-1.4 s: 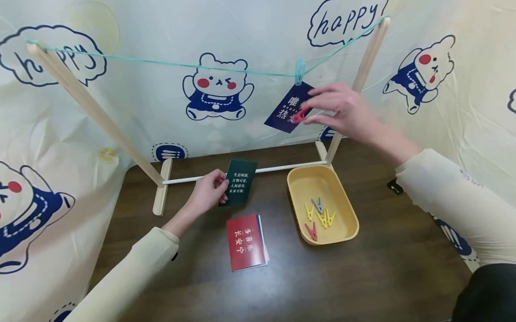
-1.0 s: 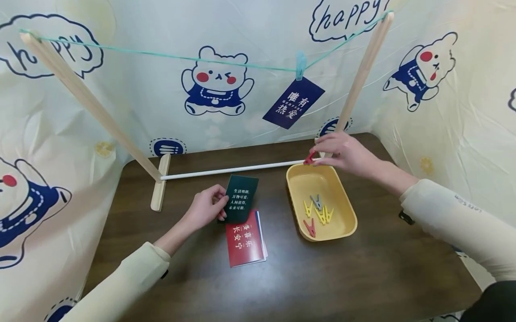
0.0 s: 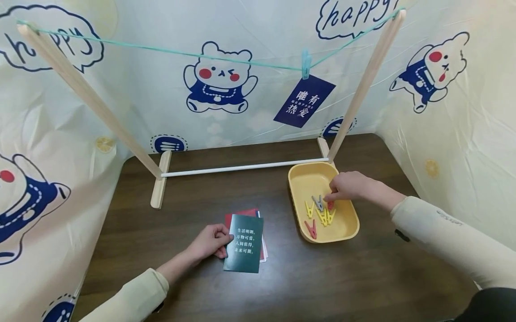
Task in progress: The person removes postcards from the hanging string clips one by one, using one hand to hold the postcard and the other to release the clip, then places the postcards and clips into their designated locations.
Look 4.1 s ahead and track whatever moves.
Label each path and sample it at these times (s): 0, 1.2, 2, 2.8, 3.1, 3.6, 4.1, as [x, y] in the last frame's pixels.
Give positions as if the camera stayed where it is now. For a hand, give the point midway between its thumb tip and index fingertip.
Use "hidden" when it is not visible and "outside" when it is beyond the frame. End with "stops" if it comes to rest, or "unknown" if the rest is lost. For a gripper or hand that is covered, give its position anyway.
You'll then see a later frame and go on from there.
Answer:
navy blue postcard: [305, 101] [305, 101] [305, 101] [309, 100] [309, 103] [302, 103] [292, 121]
light blue clothespin: [306, 64] [306, 64] [306, 64] [311, 63] [312, 65] [314, 58] [315, 42]
left hand: [225, 239] [223, 232] [260, 167] [280, 104] [279, 107] [273, 109] [265, 124]
right hand: [325, 200] [320, 180] [314, 77] [298, 56] [299, 60] [305, 51] [307, 36]

